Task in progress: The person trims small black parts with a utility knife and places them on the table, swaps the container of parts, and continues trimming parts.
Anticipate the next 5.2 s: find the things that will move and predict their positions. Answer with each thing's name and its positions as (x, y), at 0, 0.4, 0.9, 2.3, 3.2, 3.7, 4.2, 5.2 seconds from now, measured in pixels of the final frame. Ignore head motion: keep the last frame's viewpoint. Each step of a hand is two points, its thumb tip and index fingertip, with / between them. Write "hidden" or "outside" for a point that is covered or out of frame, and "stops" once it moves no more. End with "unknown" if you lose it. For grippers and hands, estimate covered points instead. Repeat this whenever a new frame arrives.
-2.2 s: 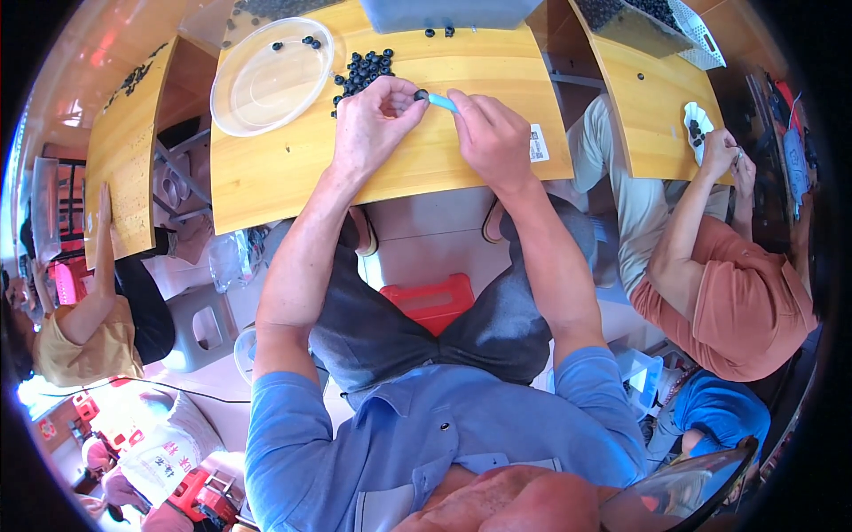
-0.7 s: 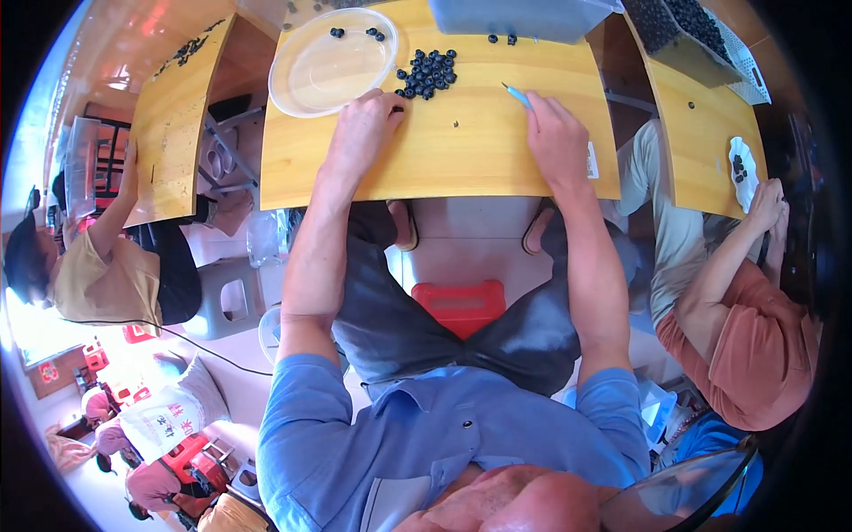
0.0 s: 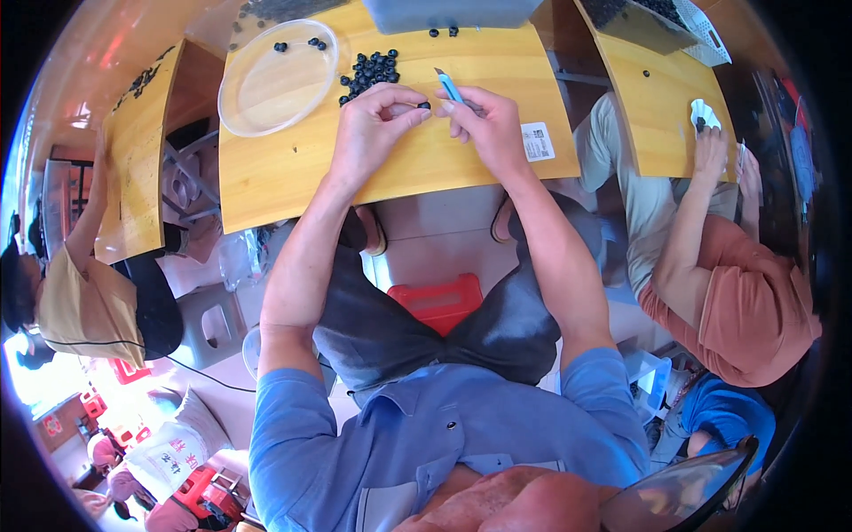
small black part: (423, 105) (434, 111) (439, 104) (419, 89) (283, 74) stops
small black part: hidden hidden hidden hidden hidden (379, 100) (387, 100) (410, 94)
left hand: (422, 112)/(419, 99) (435, 119)/(437, 101) (434, 110)/(431, 96) (418, 99)/(411, 84) (373, 100)/(367, 88) (389, 106)/(380, 93) (386, 103)/(380, 96) (414, 101)/(402, 90)
right hand: (445, 105)/(436, 97) (444, 106)/(434, 103) (449, 105)/(439, 99) (483, 96)/(478, 82) (476, 98)/(474, 89) (470, 100)/(468, 93) (465, 101)/(464, 93) (456, 108)/(452, 93)

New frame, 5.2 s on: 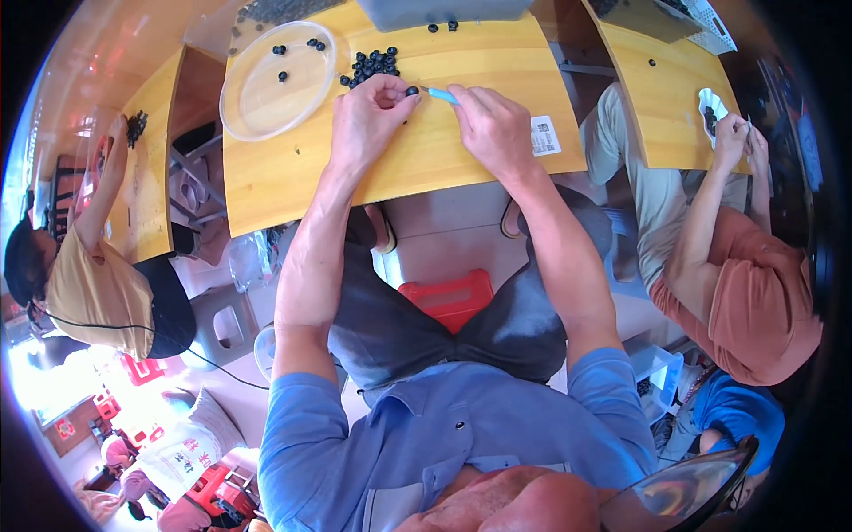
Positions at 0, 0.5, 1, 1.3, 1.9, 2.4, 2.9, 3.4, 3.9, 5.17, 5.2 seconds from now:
blue utility knife: (443, 96) (438, 97) (439, 94) (438, 92) (461, 74) (461, 80) (461, 80) (447, 86) (451, 83) (468, 77) (468, 77)
small black part: (411, 92) (413, 91) (415, 90) (415, 87) (296, 63) (327, 60) stops
small black part: hidden hidden hidden hidden hidden hidden (351, 104) (396, 102) (432, 96) (278, 57) (280, 59)
left hand: (415, 99)/(403, 89) (417, 98)/(404, 91) (419, 97)/(406, 90) (417, 94)/(408, 87) (305, 69)/(290, 59) (354, 110)/(345, 96) (355, 114)/(344, 106) (402, 110)/(390, 97) (434, 105)/(425, 92) (295, 61)/(283, 56) (286, 61)/(274, 56)
right hand: (458, 105)/(454, 90) (454, 107)/(450, 92) (456, 101)/(452, 90) (457, 101)/(450, 83) (478, 85)/(475, 78) (476, 87)/(475, 82) (477, 90)/(475, 84) (444, 101)/(438, 89) (446, 99)/(442, 91) (478, 86)/(476, 77) (480, 85)/(479, 76)

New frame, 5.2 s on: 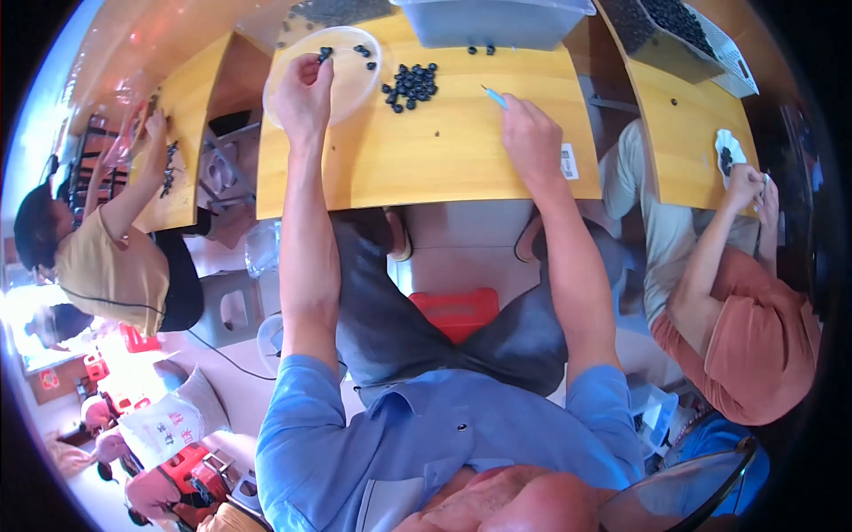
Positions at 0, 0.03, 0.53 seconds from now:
small black part: (322, 57) (323, 59) (347, 48)
left hand: (339, 63)/(327, 56) (329, 62)/(318, 55) (390, 116)/(388, 101)

